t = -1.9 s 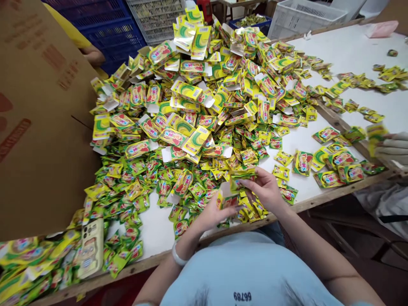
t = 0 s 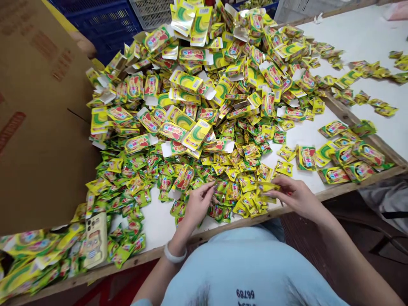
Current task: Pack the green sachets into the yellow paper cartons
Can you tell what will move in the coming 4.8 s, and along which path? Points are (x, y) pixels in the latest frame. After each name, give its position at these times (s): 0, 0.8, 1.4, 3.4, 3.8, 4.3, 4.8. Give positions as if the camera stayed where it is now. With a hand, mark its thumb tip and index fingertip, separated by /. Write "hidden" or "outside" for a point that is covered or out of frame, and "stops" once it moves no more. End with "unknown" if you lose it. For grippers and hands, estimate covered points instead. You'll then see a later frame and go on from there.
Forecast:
yellow paper carton: (184, 178) (184, 178) hidden (236, 200) (239, 204) (245, 211) (242, 205)
bunch of green and yellow sachets: (268, 187) (244, 184) (231, 192) (242, 175) hidden hidden hidden
left hand: (215, 187)/(218, 183) (196, 190)/(184, 181) unknown
right hand: (265, 193)/(266, 192) (240, 191)/(242, 195) (234, 194)/(232, 192) (242, 183)/(248, 188) (252, 212)/(242, 215) (258, 212)/(247, 215) (250, 206)/(246, 208)

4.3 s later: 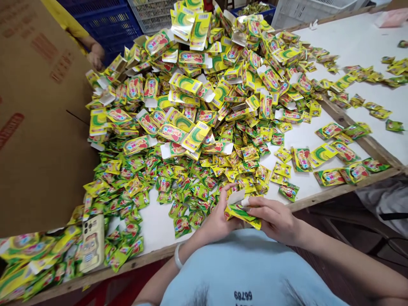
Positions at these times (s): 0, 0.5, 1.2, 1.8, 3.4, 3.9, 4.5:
yellow paper carton: (244, 212) (240, 207) (246, 211) (249, 214) (370, 152) stops
yellow paper carton: (217, 147) (217, 147) (217, 147) (217, 147) (217, 147) (218, 148) (236, 182)
bunch of green and yellow sachets: hidden hidden hidden hidden (257, 187) (261, 183) (263, 163)
left hand: (250, 222)/(237, 185) (252, 225)/(244, 189) (257, 234)/(251, 195) (254, 238)/(252, 195) unknown
right hand: (257, 214)/(245, 217) (248, 208)/(245, 210) (250, 211)/(249, 218) (260, 225)/(255, 234) (259, 191)/(259, 177) (263, 187)/(266, 189) (260, 172)/(262, 166)

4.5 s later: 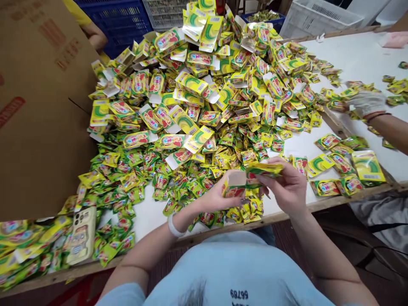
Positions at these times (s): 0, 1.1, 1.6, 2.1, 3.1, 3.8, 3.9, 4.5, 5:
yellow paper carton: (235, 185) (288, 187) (335, 172) stops
yellow paper carton: (198, 139) (198, 139) (198, 139) (198, 139) (218, 169) (224, 195) (222, 199) (240, 208) (318, 183)
bunch of green and yellow sachets: hidden hidden (272, 173) (223, 183) (238, 180) (237, 184) (235, 188) hidden hidden
left hand: (246, 201)/(244, 182) (229, 198)/(225, 180) (196, 188)/(194, 184) (214, 185)/(207, 177) (202, 167)/(209, 165) (243, 213)/(234, 206) (242, 217)/(236, 205) (249, 228)/(247, 193) (205, 185)/(201, 180)
right hand: (259, 178)/(261, 171) (299, 186)/(297, 187) (271, 170)/(280, 171) (228, 179)/(234, 183) (241, 182)/(236, 180) (240, 184)/(232, 184) (237, 189)/(227, 192) (252, 213)/(246, 214) (282, 163)/(287, 161)

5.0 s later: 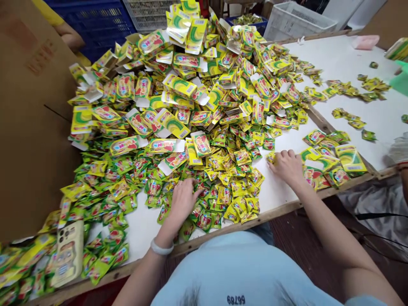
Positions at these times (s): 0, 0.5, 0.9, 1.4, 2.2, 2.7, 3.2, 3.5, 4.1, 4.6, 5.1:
yellow paper carton: (201, 143) (201, 143) (201, 143) (201, 145) (210, 137) (225, 188) (227, 201) (235, 203) (324, 128) stops
bunch of green and yellow sachets: (272, 158) (218, 186) (216, 187) (233, 184) (253, 184) (236, 176) (235, 194) hidden hidden hidden hidden
bunch of green and yellow sachets: hidden hidden hidden hidden hidden hidden hidden hidden (248, 178) (217, 182) (230, 180)
left hand: (201, 187)/(196, 183) (203, 188)/(203, 180) (214, 189)/(214, 187) (205, 142)/(193, 138) (209, 148)/(202, 133) (241, 201)/(237, 193) (239, 214)/(239, 193) (248, 221)/(243, 188) (203, 186)/(201, 173) (210, 181)/(213, 173) (222, 180)/(225, 176)
right hand: (275, 161)/(279, 159) (226, 188)/(230, 191) (217, 198)/(225, 185) (231, 184)/(233, 190) (253, 189)/(250, 185) (236, 181)/(232, 181) (241, 197)/(239, 202) (244, 210)/(239, 213) (253, 182)/(251, 180) (220, 190)/(228, 188) (231, 185)/(232, 187)

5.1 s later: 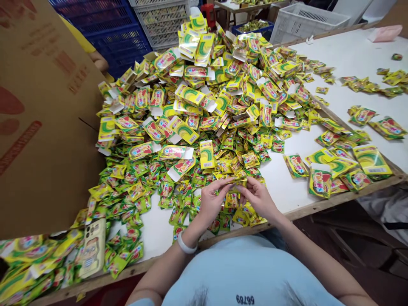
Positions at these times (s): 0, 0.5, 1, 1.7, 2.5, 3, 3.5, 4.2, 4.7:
yellow paper carton: (207, 154) (209, 151) (219, 169) (243, 206) (322, 149) stops
yellow paper carton: (176, 152) (176, 152) (176, 152) (176, 152) (176, 152) (176, 152) (175, 163) (218, 193) (233, 204)
bunch of green and yellow sachets: (237, 182) (256, 178) (229, 165) hidden hidden hidden hidden hidden hidden
bunch of green and yellow sachets: hidden hidden hidden hidden (247, 158) (226, 179) (249, 177) (227, 185) hidden
left hand: (229, 182)/(232, 178) (213, 155)/(205, 146) unknown
right hand: (238, 187)/(239, 189) (261, 184)/(257, 182) (236, 174)/(234, 170) (253, 213)/(248, 217) (247, 155)/(254, 159) (227, 185)/(232, 171) (249, 180)/(250, 176) (232, 190)/(221, 192) (242, 215)/(235, 218)

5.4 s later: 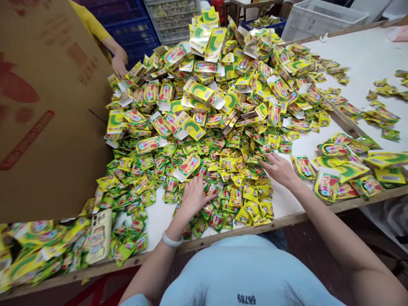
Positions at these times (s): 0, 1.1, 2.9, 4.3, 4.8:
yellow paper carton: (189, 166) (189, 166) hidden hidden (331, 148)
bunch of green and yellow sachets: (261, 159) (230, 165) (250, 179) hidden hidden
left hand: (214, 194)/(206, 185) (223, 174)/(220, 176) unknown
right hand: (265, 165)/(257, 165) (244, 168)/(242, 173) (251, 181)/(248, 180) (318, 154)/(323, 153) (262, 155)/(255, 151)

